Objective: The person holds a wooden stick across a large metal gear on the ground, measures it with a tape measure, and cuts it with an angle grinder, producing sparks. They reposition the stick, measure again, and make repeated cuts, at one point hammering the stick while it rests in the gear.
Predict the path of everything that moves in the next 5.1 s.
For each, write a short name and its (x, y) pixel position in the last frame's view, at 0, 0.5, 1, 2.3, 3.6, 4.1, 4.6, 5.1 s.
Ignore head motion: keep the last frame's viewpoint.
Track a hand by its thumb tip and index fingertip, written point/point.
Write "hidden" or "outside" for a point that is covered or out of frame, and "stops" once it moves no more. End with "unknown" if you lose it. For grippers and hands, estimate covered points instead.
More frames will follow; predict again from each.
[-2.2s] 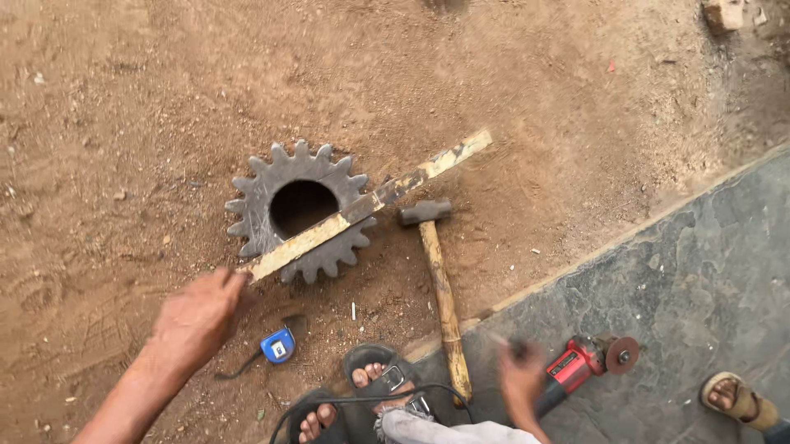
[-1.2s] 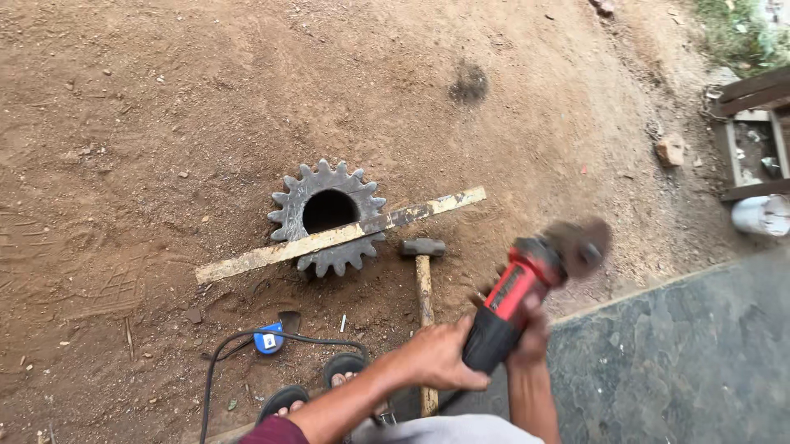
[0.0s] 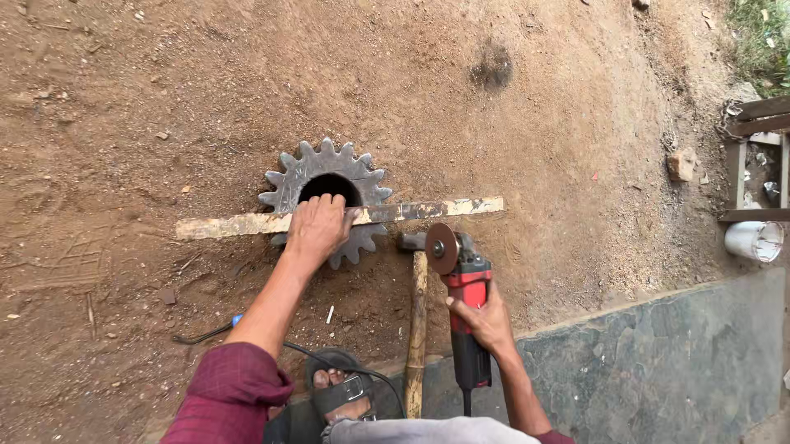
red and black angle grinder: (467, 294) (452, 277) (452, 278) (454, 276) (459, 271) (460, 265) (463, 268) (463, 260)
left hand: (353, 207)/(335, 211) (357, 198)/(337, 221) (358, 198)/(338, 225) (363, 196)/(345, 224) (372, 194)/(358, 224) (373, 194)/(362, 221) stops
right hand: (450, 302)/(471, 281) (436, 286)/(457, 264) (435, 285)/(464, 260) (438, 282)/(460, 257) (444, 279)/(469, 253) (446, 268)/(473, 239) (449, 275)/(476, 246) (448, 266)/(475, 238)

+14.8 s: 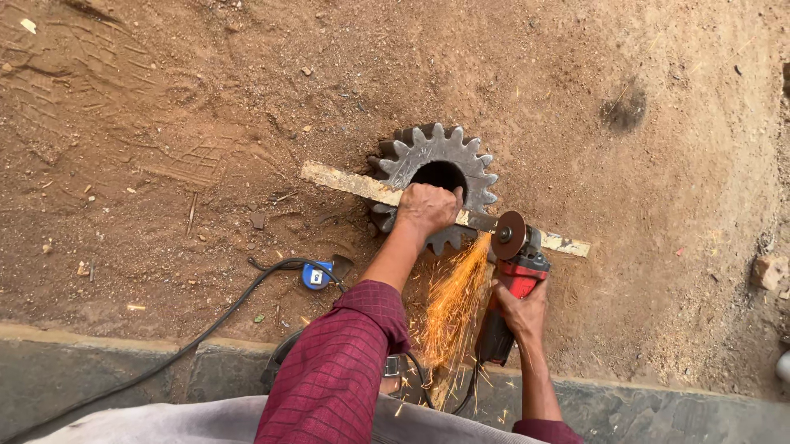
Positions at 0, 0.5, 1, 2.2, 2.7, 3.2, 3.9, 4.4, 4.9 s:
long flat bar with chipped cream paint: (444, 212) (392, 195) (385, 199) (381, 185) (381, 185) (392, 210) stops
red and black angle grinder: (516, 285) (514, 284) (522, 303) (497, 419) outside outside (554, 366) (533, 348) (530, 356)
left hand: (462, 190)/(439, 215) (462, 189)/(437, 214) (454, 190)/(435, 192) outside/(430, 418) (297, 221)/(303, 201) (325, 187)/(320, 187) (493, 440)/(487, 347) (440, 396)/(458, 349) (467, 398)/(469, 355)
right hand: (497, 284)/(532, 270) (494, 281)/(530, 265) (510, 296)/(530, 284) (488, 402)/(490, 403) (484, 430)/(483, 438) (481, 423)/(479, 434) (562, 361)/(563, 349) (560, 359)/(542, 314) (556, 358)/(538, 326)

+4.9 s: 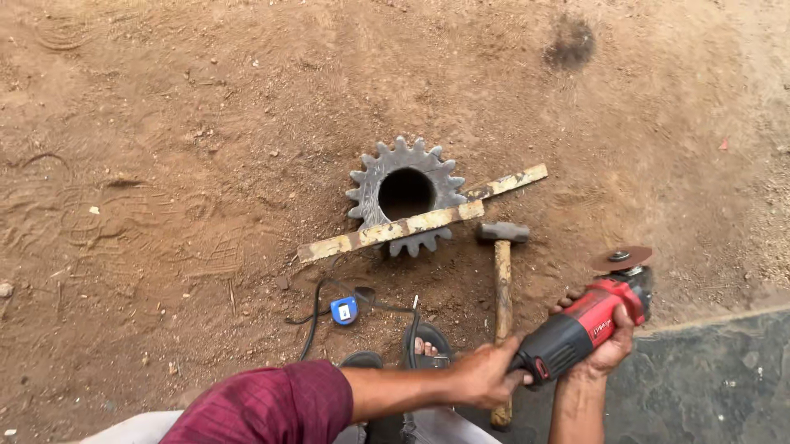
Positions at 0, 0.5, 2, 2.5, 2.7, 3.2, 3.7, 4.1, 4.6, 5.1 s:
long flat bar with chipped cream paint: (391, 231) (398, 231) (418, 232) stops
red and black angle grinder: (591, 318) (629, 341) (450, 281) (450, 277) (449, 276) (450, 274) (451, 274) (452, 274) (486, 264) (499, 261)
left hand: (534, 382)/(525, 339) (339, 266)/(323, 239) (355, 262)/(356, 262) stops
right hand: (623, 310)/(593, 286) (614, 326)/(624, 315) (442, 308)/(465, 279) (445, 306)/(465, 272) (446, 305)/(466, 270) (449, 304)/(465, 271) (448, 303)/(467, 272) (450, 304)/(468, 270) (475, 287)/(497, 261) (479, 282)/(510, 259)

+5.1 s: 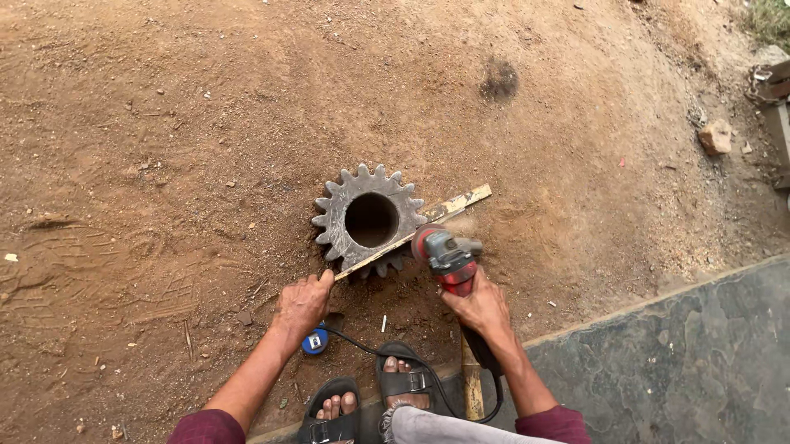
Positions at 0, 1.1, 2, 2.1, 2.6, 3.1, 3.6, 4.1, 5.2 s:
long flat bar with chipped cream paint: (381, 253) (370, 259) (371, 252) (375, 249) (375, 249) (374, 250) (373, 250) (364, 246) (358, 238)
red and black angle grinder: (457, 274) (427, 284) (467, 297) (446, 298) (424, 274) (411, 284) (480, 238) (432, 258) (478, 229)
left hand: (318, 283)/(320, 285) (322, 288)/(316, 292) (327, 297)/(312, 304) (325, 296)/(313, 301) (317, 294)/(308, 299) (318, 296)/(308, 295) (317, 293)/(307, 296) (320, 293)/(313, 296) (305, 271)/(298, 282)
right hand: (441, 295)/(466, 271) (424, 309)/(443, 280) (451, 314)/(479, 290) (436, 320)/(462, 288) (422, 301)/(439, 269) (413, 308)/(426, 274) (463, 251)/(482, 229) (426, 282)/(443, 254) (464, 237)/(491, 220)

